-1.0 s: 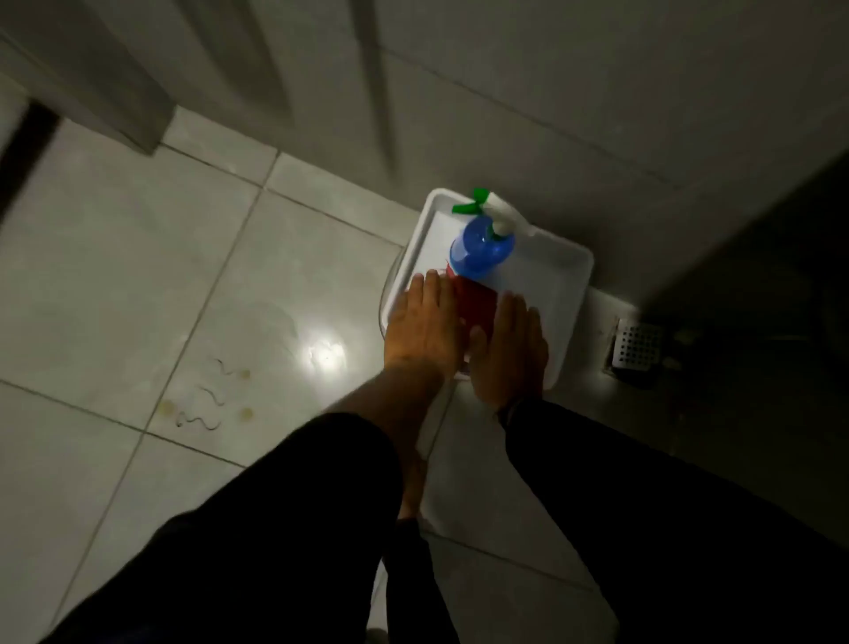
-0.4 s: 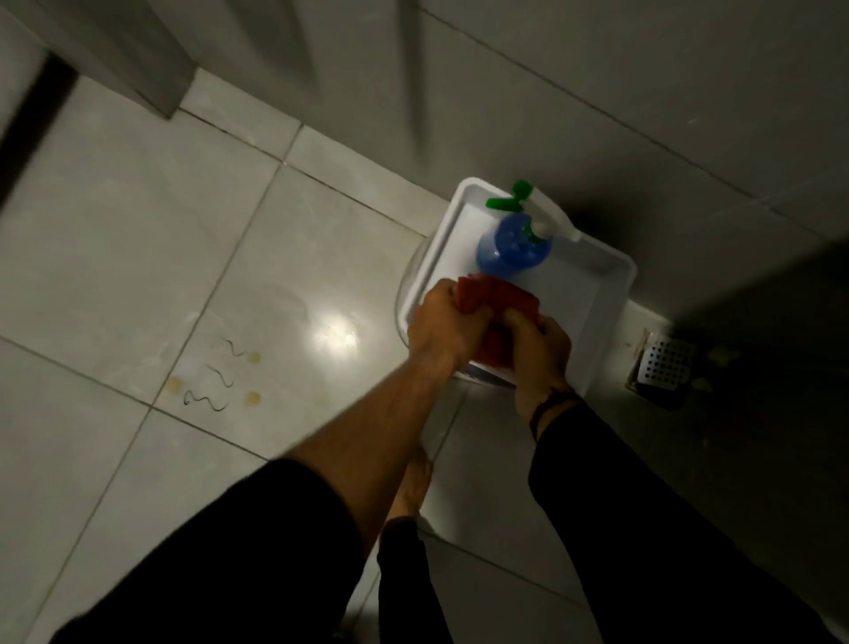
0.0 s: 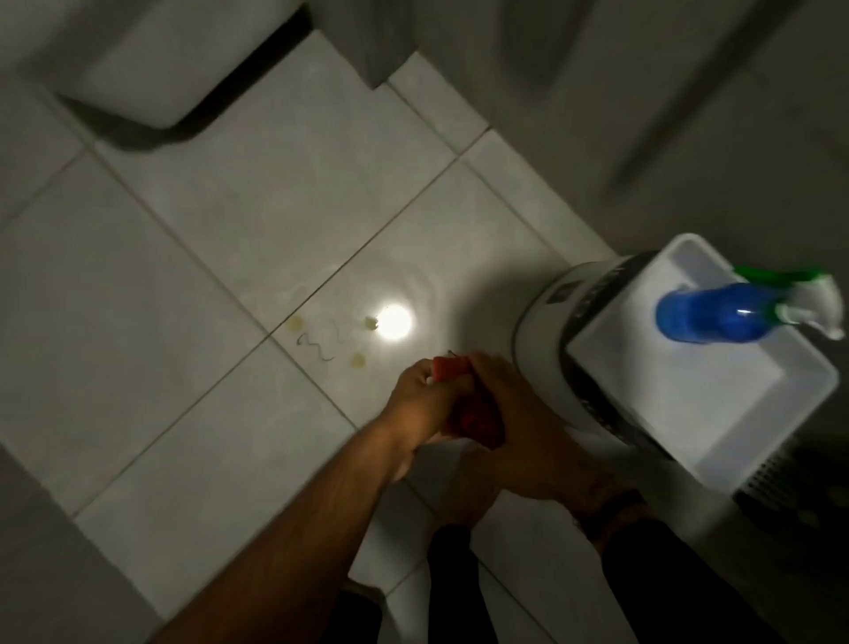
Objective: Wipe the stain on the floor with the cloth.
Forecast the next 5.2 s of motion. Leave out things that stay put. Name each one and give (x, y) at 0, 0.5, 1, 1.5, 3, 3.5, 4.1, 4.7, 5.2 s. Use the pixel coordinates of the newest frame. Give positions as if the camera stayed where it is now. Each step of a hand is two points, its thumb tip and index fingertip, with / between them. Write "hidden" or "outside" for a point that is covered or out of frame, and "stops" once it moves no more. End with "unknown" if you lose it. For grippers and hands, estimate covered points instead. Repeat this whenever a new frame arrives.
red cloth: (468, 401) (339, 303) (256, 313) (266, 363) (341, 276) (293, 322) (333, 385) (320, 420) (363, 301)
left hand: (473, 384)/(472, 379) (273, 377)/(257, 375) (277, 393)/(252, 376) stops
right hand: (454, 459)/(460, 355) (340, 319)/(333, 287) (263, 329)/(248, 292) (277, 387)/(266, 351) (343, 292)/(344, 255) (308, 344)/(298, 309) (338, 387)/(332, 354) (331, 426)/(306, 400) (362, 317)/(371, 281)

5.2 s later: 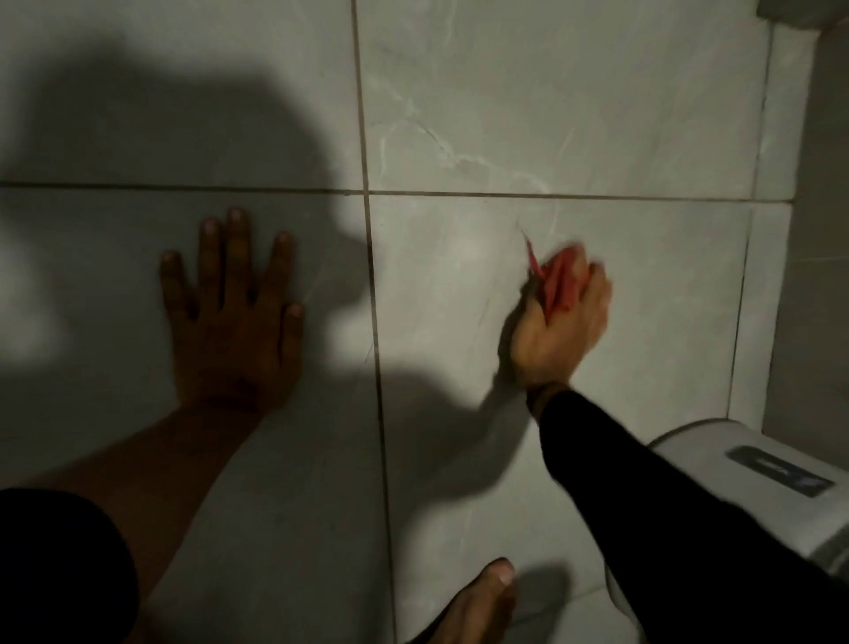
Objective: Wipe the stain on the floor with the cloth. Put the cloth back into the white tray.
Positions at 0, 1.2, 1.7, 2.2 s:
red cloth: (560, 279) (580, 482) outside outside
left hand: (289, 305)/(268, 233) (497, 443)/(482, 417) outside outside
right hand: (534, 299)/(583, 259) (587, 482)/(565, 426) outside outside

